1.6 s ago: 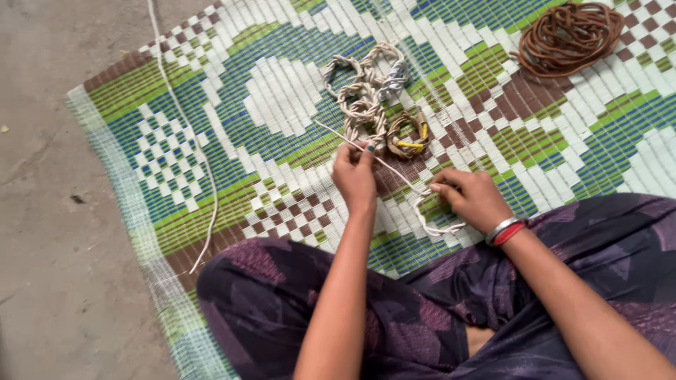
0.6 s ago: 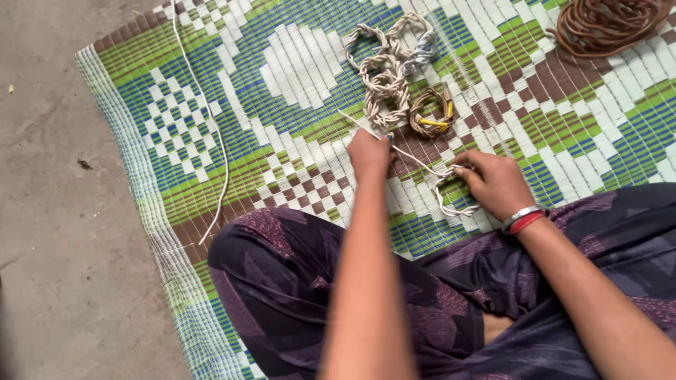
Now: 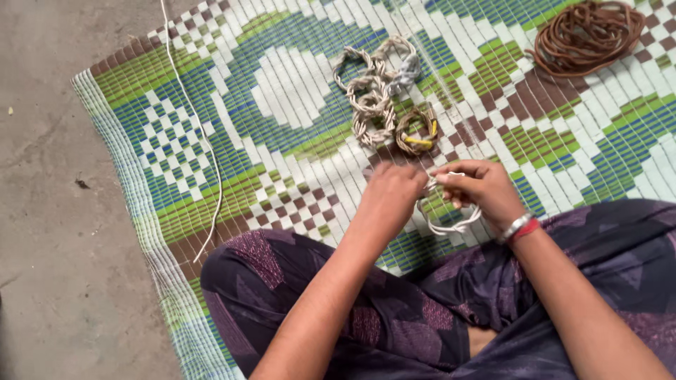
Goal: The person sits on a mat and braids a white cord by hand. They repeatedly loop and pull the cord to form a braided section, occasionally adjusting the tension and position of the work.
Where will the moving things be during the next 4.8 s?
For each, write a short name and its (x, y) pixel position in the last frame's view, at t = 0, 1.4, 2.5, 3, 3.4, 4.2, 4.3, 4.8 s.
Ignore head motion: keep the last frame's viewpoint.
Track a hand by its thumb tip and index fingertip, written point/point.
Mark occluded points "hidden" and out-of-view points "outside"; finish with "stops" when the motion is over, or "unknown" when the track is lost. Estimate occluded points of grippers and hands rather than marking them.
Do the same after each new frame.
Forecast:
white cord twisted into a loop: (444, 205) (431, 178) (427, 143) (433, 161) (429, 155) (469, 157) (473, 157) (467, 137)
left hand: (413, 189)/(419, 185) (415, 188)/(417, 177) (414, 169)/(423, 163) (404, 185)/(418, 176) (401, 180)/(410, 176) (418, 180)/(415, 174) (424, 183)/(418, 179) (408, 177)/(409, 182)
right hand: (446, 176)/(436, 175) (411, 197)/(420, 158) (445, 161)/(440, 147) (430, 177)/(435, 161) (434, 170)/(438, 154) (451, 157)/(454, 138) (453, 154)/(454, 139) (459, 150)/(458, 139)

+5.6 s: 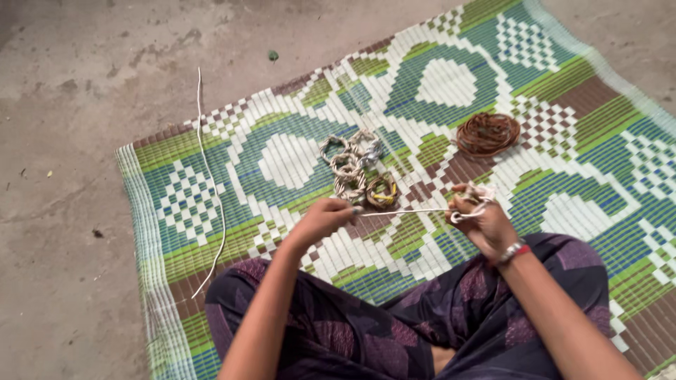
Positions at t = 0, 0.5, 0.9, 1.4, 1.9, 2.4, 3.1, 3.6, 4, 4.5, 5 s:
white cord twisted into a loop: (467, 204) (451, 213) (434, 226) (400, 217) (413, 208) (433, 195) (389, 198) (361, 193) (352, 206) (385, 210) (409, 227)
left hand: (351, 212)/(353, 224) (340, 193)/(354, 190) (371, 211)/(376, 207) (352, 199)/(359, 200) (401, 238)/(416, 228) (404, 240)/(416, 228) (387, 215)/(385, 205) (349, 204)/(354, 204) (353, 211)/(351, 207) (371, 222)/(373, 204) (392, 230)/(397, 219)
right hand: (459, 200)/(456, 191) (445, 212)/(438, 203) (420, 230)/(419, 216) (419, 229)/(416, 218) (418, 223)/(404, 234) (428, 212)/(424, 214) (402, 240)/(391, 234) (397, 223)/(393, 220) (368, 227)/(365, 222) (425, 221)/(418, 222) (406, 223)/(402, 220)

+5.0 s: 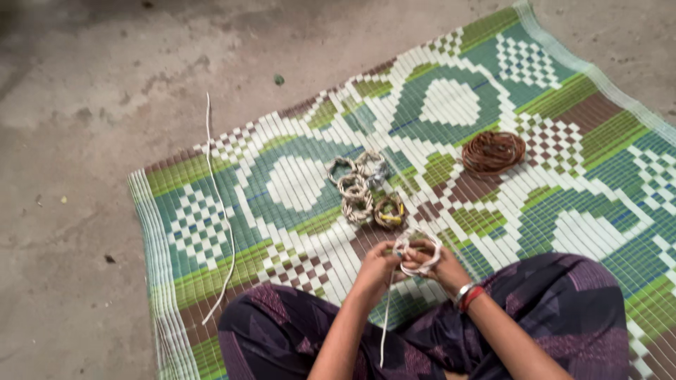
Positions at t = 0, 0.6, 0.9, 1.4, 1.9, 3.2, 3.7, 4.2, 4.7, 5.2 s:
white cord twisted into a loop: (416, 253) (430, 249) (442, 251) (427, 253) (421, 254) (404, 254) (403, 258) (402, 258) (400, 251) (406, 250)
left hand: (399, 257)/(404, 245) (413, 257)/(418, 250) (420, 260)/(419, 254) (411, 261)/(417, 254) (419, 263)/(421, 259) (392, 242)/(396, 240) (401, 248)/(397, 243) (394, 234)/(397, 244) (394, 229)/(393, 237) (399, 235)/(394, 244)
right hand: (414, 250)/(409, 246) (419, 246)/(421, 252) (435, 240)/(439, 244) (419, 247)/(412, 253) (420, 244)/(413, 256) (455, 206)/(450, 207) (455, 206)/(448, 196) (432, 213)/(415, 214) (415, 233)/(411, 236) (411, 231)/(421, 232)

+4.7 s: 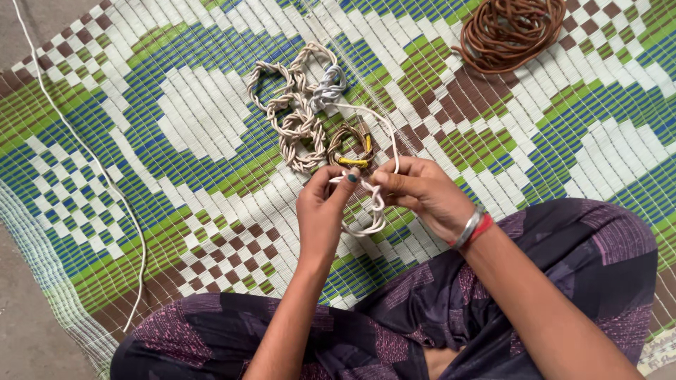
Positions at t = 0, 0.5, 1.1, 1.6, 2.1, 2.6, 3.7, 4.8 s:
white cord twisted into a loop: (364, 203) (373, 201) (388, 211) (385, 218) (391, 211) (380, 193) (382, 202) (375, 204)
left hand: (354, 172)/(354, 179) (363, 178)/(357, 187) (368, 187)/(370, 193) (369, 184)/(379, 193) (384, 188)/(390, 187) (389, 196)/(384, 179) (383, 194)/(379, 198) (373, 195)/(370, 194)
right hand: (385, 174)/(380, 177) (379, 175)/(395, 175) (395, 159)/(396, 150) (392, 174)/(387, 167) (390, 165)/(390, 160) (386, 164)/(393, 163) (388, 162)/(384, 169) (373, 180)/(381, 176)

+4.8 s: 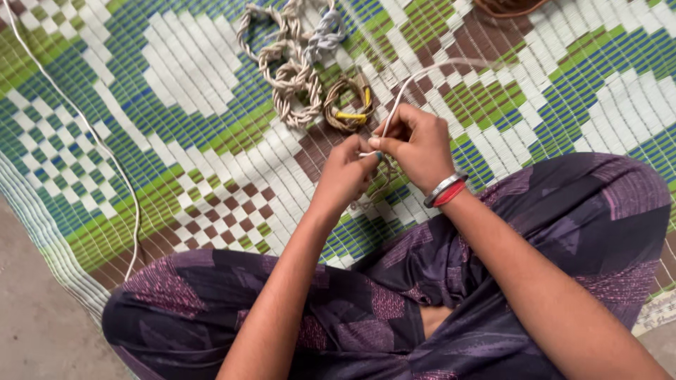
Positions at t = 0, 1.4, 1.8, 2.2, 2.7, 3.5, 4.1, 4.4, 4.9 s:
right hand: (375, 143)/(384, 138) (377, 117)/(380, 116) (378, 119)/(379, 112) (386, 110)/(384, 108) (378, 129)/(383, 117) (390, 108)/(393, 118) (397, 110)/(400, 108) (378, 135)/(391, 120) (375, 140)/(389, 126)

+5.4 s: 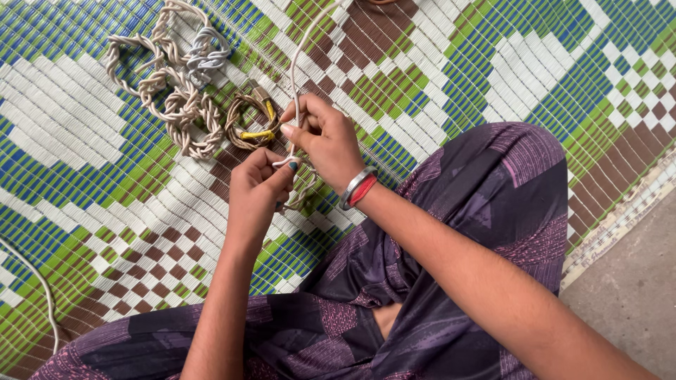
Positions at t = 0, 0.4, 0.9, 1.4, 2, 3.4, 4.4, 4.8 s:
white cord twisted into a loop: (298, 177) (293, 174) (298, 176) (301, 181) (293, 172) (270, 213) (277, 217) (278, 215)
left hand: (290, 165)/(288, 169) (290, 163)/(286, 170) (294, 168)/(291, 171) (297, 172)/(292, 177) (293, 173)/(282, 181) (269, 167)/(278, 161) (272, 167)/(278, 167) (274, 156)/(287, 164)
right hand: (285, 127)/(285, 120) (299, 101)/(301, 113) (303, 87)/(304, 94) (322, 81)/(314, 73) (323, 79)/(317, 91) (281, 145)/(287, 135) (290, 134)/(293, 125) (282, 136)/(280, 128)

